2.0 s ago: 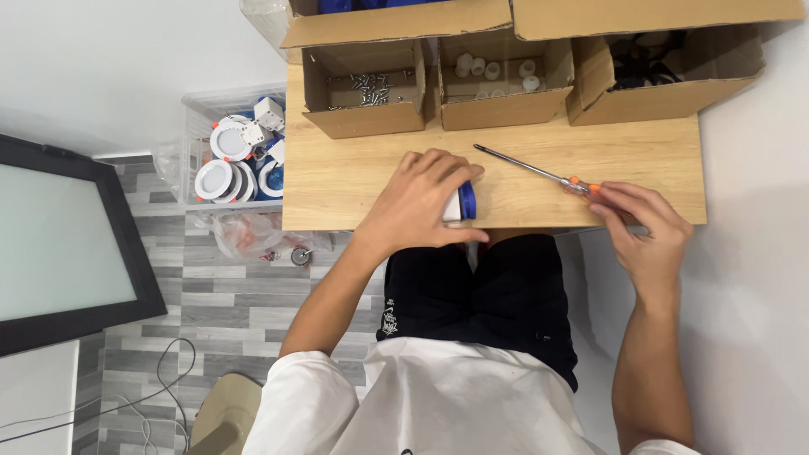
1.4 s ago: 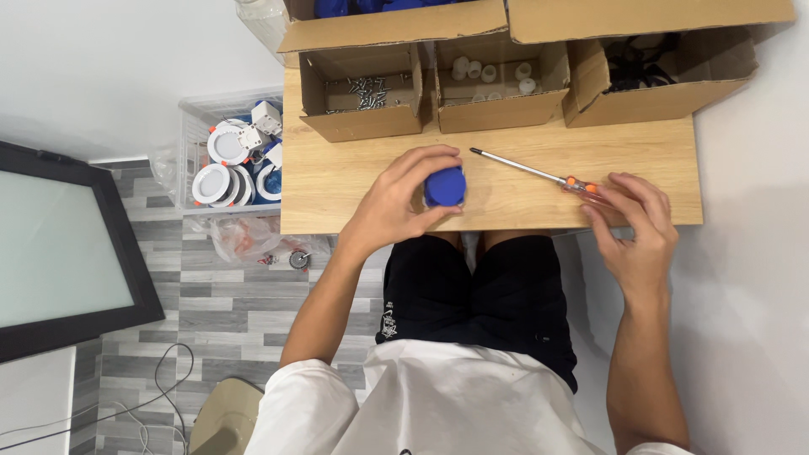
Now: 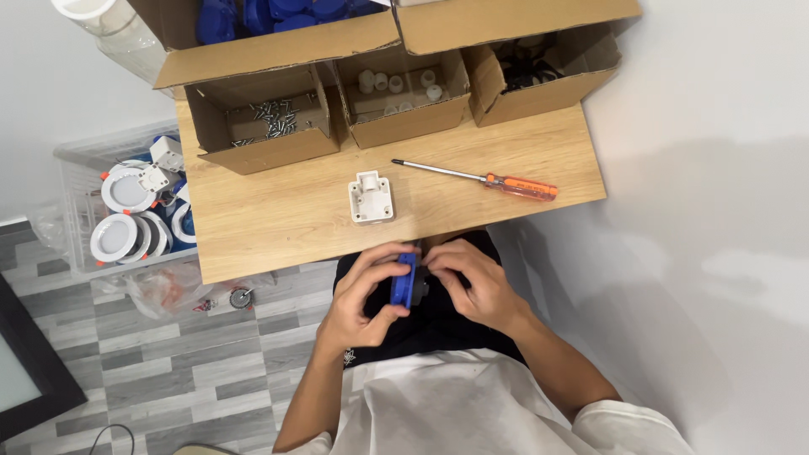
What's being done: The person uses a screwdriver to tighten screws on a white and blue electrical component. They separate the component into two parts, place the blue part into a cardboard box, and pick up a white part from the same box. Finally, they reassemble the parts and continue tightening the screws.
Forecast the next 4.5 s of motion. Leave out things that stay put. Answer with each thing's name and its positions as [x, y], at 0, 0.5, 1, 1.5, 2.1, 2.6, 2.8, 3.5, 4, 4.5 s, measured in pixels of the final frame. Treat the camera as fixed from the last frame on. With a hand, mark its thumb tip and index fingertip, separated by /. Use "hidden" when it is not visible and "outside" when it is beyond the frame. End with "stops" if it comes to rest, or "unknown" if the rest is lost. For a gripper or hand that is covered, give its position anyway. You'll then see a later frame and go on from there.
orange-handled screwdriver: [480, 178] [480, 178] [469, 182] [460, 214] [450, 283] [434, 324] [442, 297] [430, 309] stops
blue socket face with flip lid: [404, 281] [346, 274] [364, 272] [365, 270] [370, 276] [391, 290] [363, 285] [371, 284] stops
black rubber gasket: [420, 270] [590, 84] hidden hidden hidden hidden hidden hidden hidden hidden
left hand: [413, 312]/[411, 267] [326, 290]/[337, 253] [330, 268]/[363, 244] [334, 267]/[368, 245] [343, 272]/[375, 256] [389, 280]/[415, 276] [328, 270]/[374, 264] [351, 271]/[385, 268] [342, 268]/[382, 266] [352, 265]/[388, 266]
right hand: [432, 264]/[426, 265] [613, 80]/[600, 76] [452, 187]/[452, 164] [475, 223]/[459, 212] [445, 281]/[417, 278] [439, 320]/[416, 308] [451, 304]/[432, 287] [437, 314]/[415, 297] [436, 313]/[417, 298] [431, 316]/[411, 303]

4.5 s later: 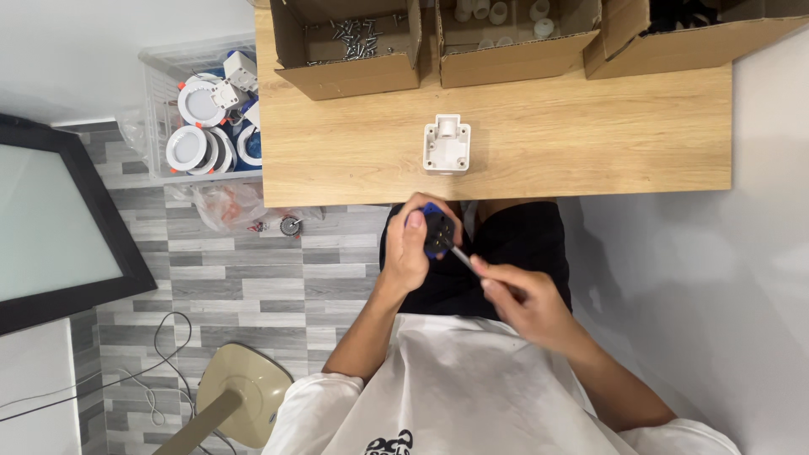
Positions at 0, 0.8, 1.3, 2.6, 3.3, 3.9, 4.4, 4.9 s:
orange-handled screwdriver: [490, 276] [491, 277] [490, 284] [572, 130] [611, 79] stops
blue socket face with flip lid: [436, 231] [438, 234] [436, 240] hidden outside outside outside outside
right hand: [487, 281]/[469, 263] [494, 284]/[475, 266] [486, 287]/[469, 271] [550, 145]/[556, 111] outside outside outside outside

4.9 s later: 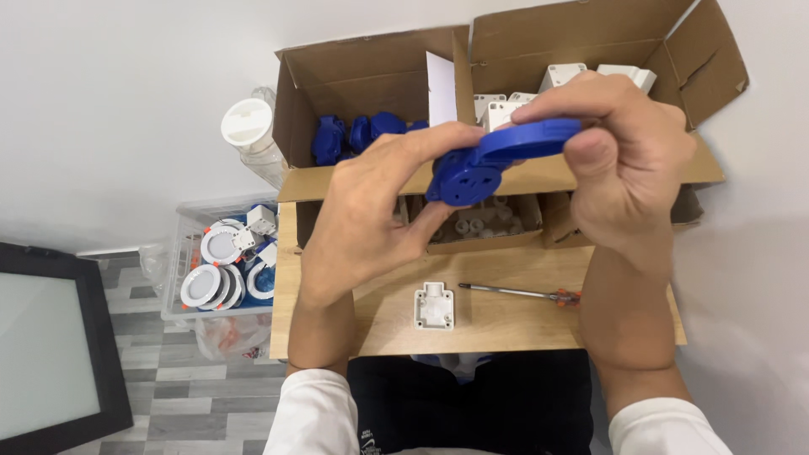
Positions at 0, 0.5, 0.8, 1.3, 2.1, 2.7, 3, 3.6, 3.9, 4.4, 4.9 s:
blue socket face with flip lid: [478, 169] [459, 167] [473, 185] [466, 170] [463, 144] [457, 136] [451, 127] [378, 116] [374, 99] hidden hidden
white socket housing: [434, 307] [434, 307] [434, 307] [434, 307] [434, 307] [434, 307] [434, 307] [434, 307] [422, 317] [425, 279] [433, 200]
left hand: [466, 189]/[473, 135] [452, 187]/[453, 116] [468, 216]/[460, 130] [461, 202]/[456, 115] [472, 177]/[455, 120] [462, 178]/[446, 104] [467, 186]/[446, 78] [415, 125]/[385, 69] [406, 114]/[359, 80] [384, 109]/[353, 91] [393, 136]/[408, 84]
right hand: [591, 141]/[529, 114] [459, 206]/[488, 124] [491, 246]/[496, 137] [465, 225]/[499, 114] [511, 194]/[512, 85] [502, 183]/[517, 85] [488, 135]/[504, 131] [432, 285]/[416, 245] [423, 334]/[399, 289] [434, 332]/[412, 306] [438, 248]/[445, 167]

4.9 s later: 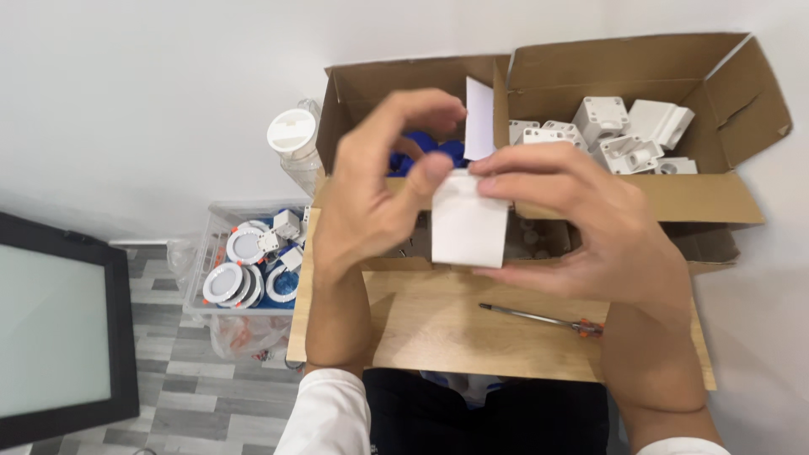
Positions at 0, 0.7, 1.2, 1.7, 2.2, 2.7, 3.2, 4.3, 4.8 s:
white socket housing: [469, 219] [498, 200] [506, 181] [540, 178] [523, 151] [537, 146] [537, 127] [680, 146] [680, 146]
left hand: [443, 157]/[456, 110] [485, 245]/[506, 145] [454, 215]/[483, 105] [494, 207]/[509, 183] [529, 212]/[507, 109] [541, 218]/[507, 94] [524, 202]/[510, 107] [538, 203]/[540, 176] [424, 212]/[448, 199]
right hand: [470, 265]/[485, 188] [492, 257]/[526, 129] [495, 222]/[526, 174] [537, 241]/[566, 106] [515, 189]/[512, 172] [538, 191]/[595, 77] [539, 183]/[584, 114] [724, 86]/[806, 21] [651, 115]/[681, 73]

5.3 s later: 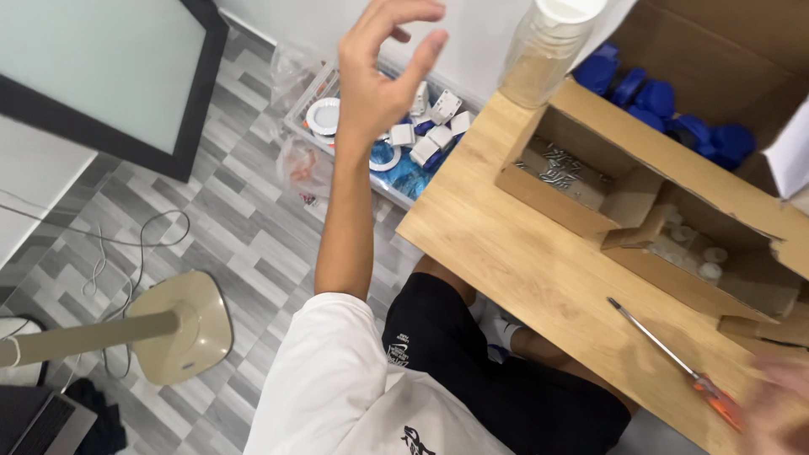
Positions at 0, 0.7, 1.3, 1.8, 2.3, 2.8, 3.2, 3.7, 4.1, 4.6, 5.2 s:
assembled white and blue socket: [427, 152] [413, 156] [377, 159] [478, 266] [550, 344] [551, 351] [554, 348] [552, 342] [554, 345] [553, 346] [560, 356]
white plastic cable gland cap: hidden hidden hidden hidden hidden [525, 342] [526, 333] [531, 336] [534, 342] [541, 348] hidden
left hand: [439, 36]/[439, 27] [426, 171]/[403, 145] [391, 173]/[365, 144] [500, 302]/[485, 247] [583, 388]/[583, 335] [565, 354]/[586, 342] [575, 366]/[576, 337] [573, 372]/[555, 346] [575, 372]/[549, 346] [579, 378]/[560, 345] [577, 364]/[592, 356]

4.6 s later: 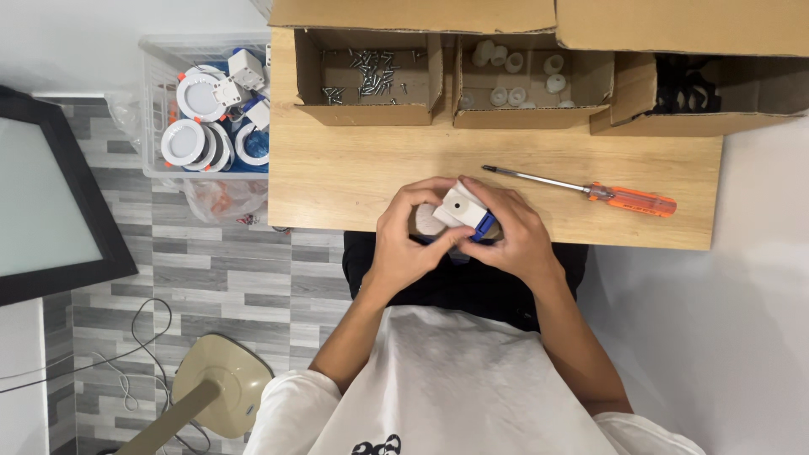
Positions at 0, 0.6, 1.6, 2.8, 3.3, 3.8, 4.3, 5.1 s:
orange-handled screwdriver: [583, 190] [583, 190] [583, 190] [591, 239] [584, 237] [576, 242] stops
assembled white and blue socket: [465, 211] [476, 217] [472, 216] [460, 196] stops
left hand: [474, 225]/[443, 206] [466, 214]/[474, 199] [494, 174]/[495, 164] [483, 217]/[478, 181] stops
right hand: [451, 232]/[465, 181] [456, 229]/[470, 180] [455, 241]/[475, 185] [649, 251]/[661, 245] [636, 249]/[649, 240] [625, 246]/[624, 242] [611, 265]/[627, 253] [633, 241]/[617, 237]

